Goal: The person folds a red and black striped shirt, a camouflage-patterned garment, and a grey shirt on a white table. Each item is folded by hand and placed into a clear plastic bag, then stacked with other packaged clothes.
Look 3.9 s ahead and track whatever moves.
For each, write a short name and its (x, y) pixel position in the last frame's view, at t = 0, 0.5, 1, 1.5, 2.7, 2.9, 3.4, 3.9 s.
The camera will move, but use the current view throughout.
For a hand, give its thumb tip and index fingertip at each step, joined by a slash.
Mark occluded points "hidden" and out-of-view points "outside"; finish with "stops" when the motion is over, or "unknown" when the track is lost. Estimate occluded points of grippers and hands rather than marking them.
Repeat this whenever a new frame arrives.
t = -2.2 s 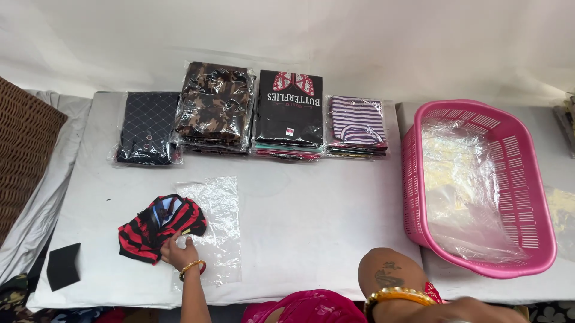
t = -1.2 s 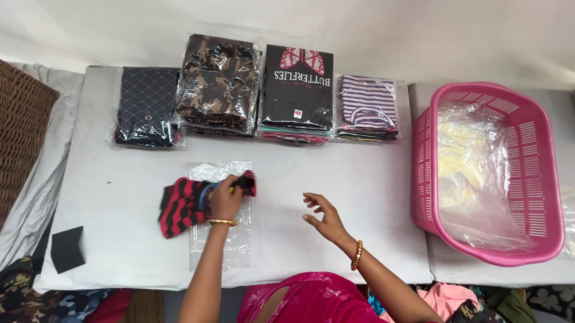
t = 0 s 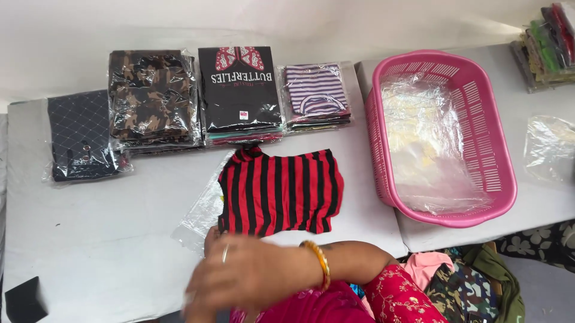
red and black striped shirt: (277, 193) (272, 192) (273, 194) (269, 191) (271, 181) (269, 180) (277, 182) (279, 190)
left hand: (231, 228)/(229, 224) (226, 229)/(224, 229) (226, 231)/(222, 232) (225, 230)/(213, 217) (210, 206)/(201, 202) (218, 211)/(205, 206) (224, 208)/(219, 206) (218, 224)/(214, 223)

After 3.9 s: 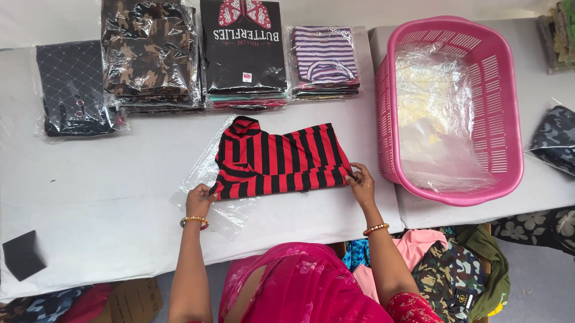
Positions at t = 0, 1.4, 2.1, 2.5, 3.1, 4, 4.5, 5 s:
left hand: (217, 194)/(213, 193) (230, 134)/(228, 126) (219, 159)/(226, 155) (221, 149)/(227, 144) (224, 149)/(226, 133) (240, 161)/(242, 158) (243, 163)/(252, 154) (222, 144)/(215, 138)
right hand: (345, 176)/(351, 164) (323, 127)/(323, 120) (333, 142)/(330, 139) (337, 131)/(334, 129) (327, 137)/(328, 123) (329, 134)/(330, 124) (328, 131)/(328, 120) (326, 129)/(331, 127)

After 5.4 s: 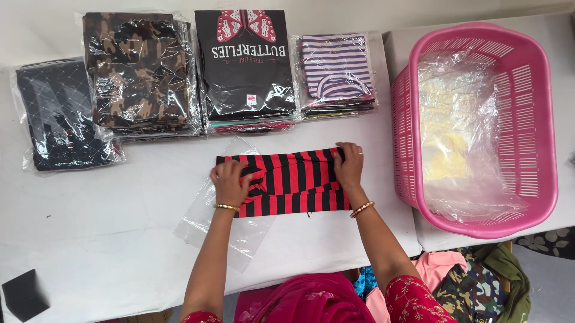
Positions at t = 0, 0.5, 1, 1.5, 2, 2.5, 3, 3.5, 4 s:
red and black striped shirt: (286, 183) (288, 184) (283, 182) (279, 184) (281, 185) (255, 191) (227, 190) (218, 190) (226, 185)
left hand: (249, 176)/(244, 165) (244, 189)/(246, 183) (262, 184)/(254, 162) (307, 208)/(309, 195) (347, 227)/(344, 203) (260, 229)/(255, 211) (218, 216)/(209, 205) (206, 212)/(188, 200) (206, 200)/(197, 200)
right hand: (336, 154)/(338, 146) (324, 173)/(321, 166) (325, 171)/(328, 150) (340, 155)/(345, 139) (340, 164)/(344, 156) (258, 166)/(254, 163) (212, 163)/(203, 155) (207, 159)/(203, 153) (227, 156)/(221, 149)

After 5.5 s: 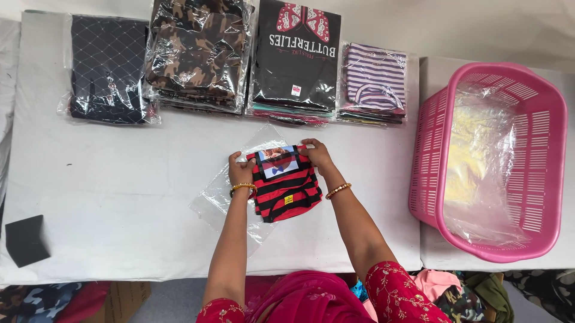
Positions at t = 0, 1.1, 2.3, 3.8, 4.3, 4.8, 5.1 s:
red and black striped shirt: (284, 183) (284, 180) (286, 173) (284, 180) (291, 170) (325, 186) (340, 185)
clear plastic bag: (243, 190) (243, 190) (243, 190) (243, 190) (243, 190) (249, 180) (243, 181)
left hand: (254, 161)/(243, 155) (264, 197)/(259, 198) (257, 152)/(251, 141) (274, 200)/(262, 191) (301, 203)/(292, 182) (263, 229)/(259, 207) (281, 205)/(274, 205)
right hand: (301, 149)/(302, 144) (310, 190)/(314, 177) (308, 140)/(311, 133) (304, 191)/(305, 180) (296, 185)/(297, 177) (338, 198)/(336, 185) (350, 198)/(349, 182)

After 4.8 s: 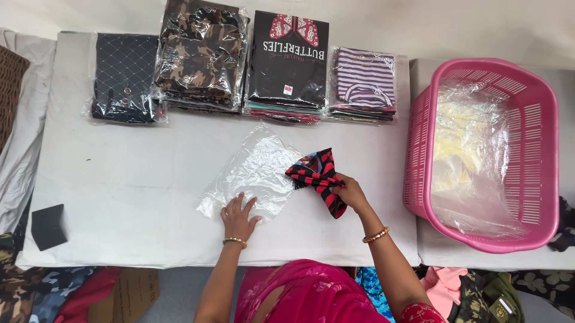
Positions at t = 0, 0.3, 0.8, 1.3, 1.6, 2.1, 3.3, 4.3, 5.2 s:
red and black striped shirt: (319, 179) (331, 176) (322, 174) (330, 178) (323, 181) (317, 187) (295, 224) (284, 192) (284, 200)
clear plastic bag: (251, 178) (245, 179) (245, 186) (245, 183) (243, 185) (242, 188) (239, 185) (261, 186) (263, 185)
left hand: (261, 221)/(257, 200) (278, 198)/(272, 199) (284, 217)/(280, 209) (277, 205)/(277, 203) (278, 215)/(296, 204) (278, 213)/(286, 202) (276, 200)/(274, 200) (309, 218)/(316, 205) (308, 224)/(318, 206)
right hand: (331, 190)/(329, 178) (341, 188)/(341, 173) (339, 191)/(336, 170) (345, 195)/(342, 173) (340, 199)/(335, 178) (332, 206)/(326, 183) (323, 236)/(310, 220) (308, 217)/(306, 202) (293, 216)/(284, 202)

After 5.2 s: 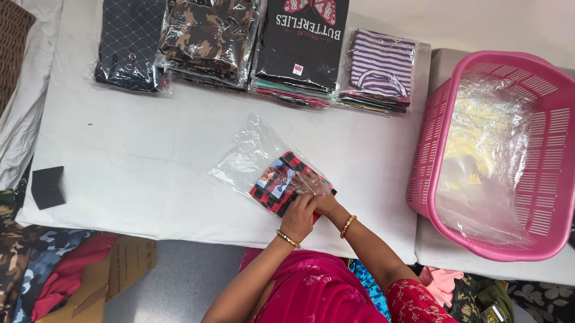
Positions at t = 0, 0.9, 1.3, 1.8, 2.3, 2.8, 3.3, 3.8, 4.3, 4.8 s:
red and black striped shirt: (287, 185) (261, 162) (252, 156) (251, 151) (251, 154) (253, 154) (258, 154) (266, 168) (273, 174) (277, 169)
clear plastic bag: (268, 168) (268, 165) (265, 161) (263, 159) (263, 163) (264, 164) (259, 154) (266, 168) (273, 174) (277, 169)
left hand: (310, 211)/(322, 194) (294, 230)/(294, 208) (284, 225)/(283, 203) (268, 197)/(265, 177) (257, 201)/(249, 197) (260, 198)/(260, 200) (236, 186)/(234, 195) (241, 204)/(231, 196) (255, 192)/(245, 177) (279, 167)/(273, 146)
right hand: (295, 201)/(288, 186) (270, 189)/(262, 176) (262, 180)/(248, 164) (277, 179)/(274, 158) (336, 160)/(333, 152) (302, 150)/(303, 155) (299, 156)/(307, 164) (307, 177)/(309, 169) (299, 183)/(301, 174) (280, 175)/(278, 153)

